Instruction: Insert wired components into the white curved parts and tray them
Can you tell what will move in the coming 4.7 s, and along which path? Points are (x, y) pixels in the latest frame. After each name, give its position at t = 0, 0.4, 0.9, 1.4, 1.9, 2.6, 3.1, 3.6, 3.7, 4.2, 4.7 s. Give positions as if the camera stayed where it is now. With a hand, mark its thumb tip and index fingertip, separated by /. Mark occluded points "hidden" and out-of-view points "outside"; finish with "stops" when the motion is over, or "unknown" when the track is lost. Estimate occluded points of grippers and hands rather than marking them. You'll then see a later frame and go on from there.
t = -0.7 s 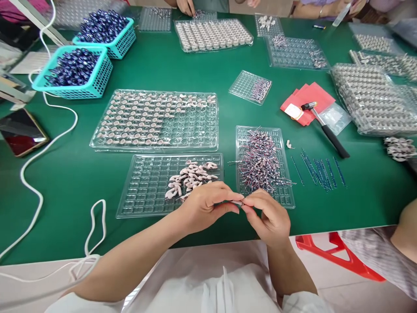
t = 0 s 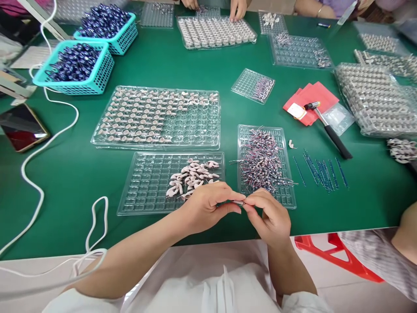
white curved plastic part: (238, 203) (238, 203) (242, 202) (243, 200) (239, 200) (238, 201) (198, 143) (172, 105) (180, 105) hidden hidden
left hand: (242, 207)/(248, 202) (243, 207)/(250, 197) (241, 205)/(248, 202) (239, 203)/(248, 202) (227, 200)/(242, 200) (235, 203)/(242, 200) (189, 182)/(189, 181) (175, 105)/(174, 106) (181, 103)/(178, 104) (183, 104)/(183, 108) (234, 189)/(240, 183)
right hand: (247, 206)/(243, 205) (246, 206)/(243, 205) (249, 206)/(247, 203) (248, 204)/(244, 202) (242, 202)/(239, 201) (245, 208)/(241, 203) (250, 208)/(245, 199) (249, 205)/(244, 199) (250, 203)/(244, 198) (269, 200)/(267, 192) (258, 198)/(254, 196)

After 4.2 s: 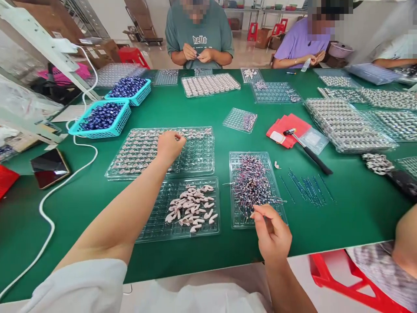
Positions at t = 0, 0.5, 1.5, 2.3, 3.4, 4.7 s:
white curved plastic part: hidden (222, 213) (213, 217) hidden hidden hidden
small wired component: hidden hidden (240, 214) (231, 217) (230, 219) (234, 223)
left hand: (183, 139)/(183, 142) (223, 208)/(229, 202) (233, 223)/(232, 217) (227, 214)/(230, 220) (228, 214)/(225, 222) (229, 224)/(230, 229)
right hand: (257, 217)/(253, 210) (250, 217)/(247, 216) (245, 218)/(241, 219) (234, 222)/(232, 220) (236, 224)/(232, 224) (240, 225)/(237, 228)

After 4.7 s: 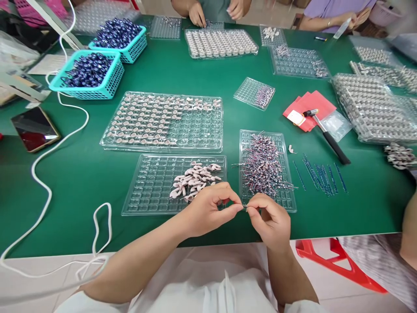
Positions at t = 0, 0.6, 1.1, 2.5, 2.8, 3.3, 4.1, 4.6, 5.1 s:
white curved plastic part: hidden hidden (234, 191) (240, 197) (240, 197) (240, 197) (239, 200) (244, 197) (243, 200)
small wired component: (245, 206) (254, 202) (253, 199) (245, 198) (244, 198) (244, 197) (243, 200) hidden hidden
left hand: (240, 206)/(241, 212) (230, 194)/(239, 191) (238, 195)/(245, 185) (238, 200)/(253, 192) (236, 199)/(253, 189) (236, 198)/(252, 188) (239, 203)/(252, 189) (240, 203)/(245, 191) (242, 202)/(246, 199)
right hand: (250, 208)/(249, 211) (259, 203)/(257, 207) (258, 202)/(257, 204) (249, 202)/(246, 200) (248, 203)/(243, 198) (248, 204)/(246, 201) (247, 203)/(243, 201) (250, 199)/(248, 198) (248, 203)/(246, 201)

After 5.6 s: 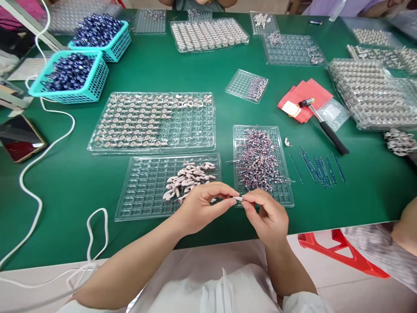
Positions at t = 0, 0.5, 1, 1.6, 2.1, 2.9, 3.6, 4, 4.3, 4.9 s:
white curved plastic part: (238, 199) (238, 199) (239, 201) (238, 201) (238, 200) (238, 199) (238, 201) (239, 201) (239, 201) (198, 178)
left hand: (234, 201)/(240, 199) (233, 201)/(239, 199) (234, 202)/(242, 201) (231, 201)/(241, 202) (233, 200)/(240, 200) (231, 200)/(241, 200) (232, 201)/(243, 200) (233, 201)/(243, 201) (233, 202)/(242, 200) (199, 179)/(202, 179)

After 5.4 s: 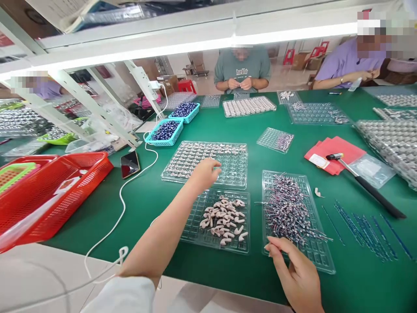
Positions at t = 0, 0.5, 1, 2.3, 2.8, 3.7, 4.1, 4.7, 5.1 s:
white curved plastic part: (218, 169) (229, 150) hidden hidden hidden hidden hidden hidden hidden
small wired component: hidden hidden hidden (275, 237) (270, 243) (267, 241) (269, 243) (266, 241) (267, 245)
left hand: (221, 170)/(222, 167) (230, 153)/(227, 150) (235, 158)/(234, 158) (262, 235)/(266, 240) (272, 246)/(268, 251) (261, 241)/(265, 245) (263, 242)/(266, 246) (265, 240)/(262, 249) (265, 242)/(263, 251)
right hand: (274, 249)/(268, 242) (274, 247)/(267, 240) (301, 250)/(299, 240) (276, 242)/(276, 244) (273, 246)/(272, 245) (273, 250)/(268, 243) (273, 246)/(270, 249) (273, 252)/(265, 239) (272, 253)/(268, 246)

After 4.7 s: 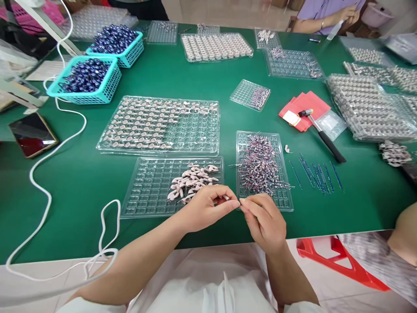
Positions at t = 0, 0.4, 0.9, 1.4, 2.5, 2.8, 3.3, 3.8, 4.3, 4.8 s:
white curved plastic part: hidden hidden (225, 199) (224, 196) (236, 196) (237, 197) (238, 197) (238, 198) (239, 200) (240, 201)
small wired component: (240, 203) (241, 205) (242, 207) (244, 205) (247, 199) (246, 199) (243, 199) (243, 199) stops
left hand: (239, 202)/(236, 210) (239, 204)/(237, 211) (238, 207)/(235, 212) (236, 203)/(230, 208) (236, 197)/(247, 189) (236, 199)/(247, 188) (235, 199)/(249, 188) (236, 200)/(248, 188) (236, 202)/(249, 190) (237, 203)/(252, 190)
right hand: (246, 210)/(239, 202) (246, 211)/(242, 207) (250, 210)/(247, 211) (255, 207)/(252, 208) (256, 203)/(253, 204) (251, 204)/(248, 203) (246, 204)/(242, 200) (245, 206)/(242, 195) (247, 205)/(243, 200) (248, 207)/(244, 202)

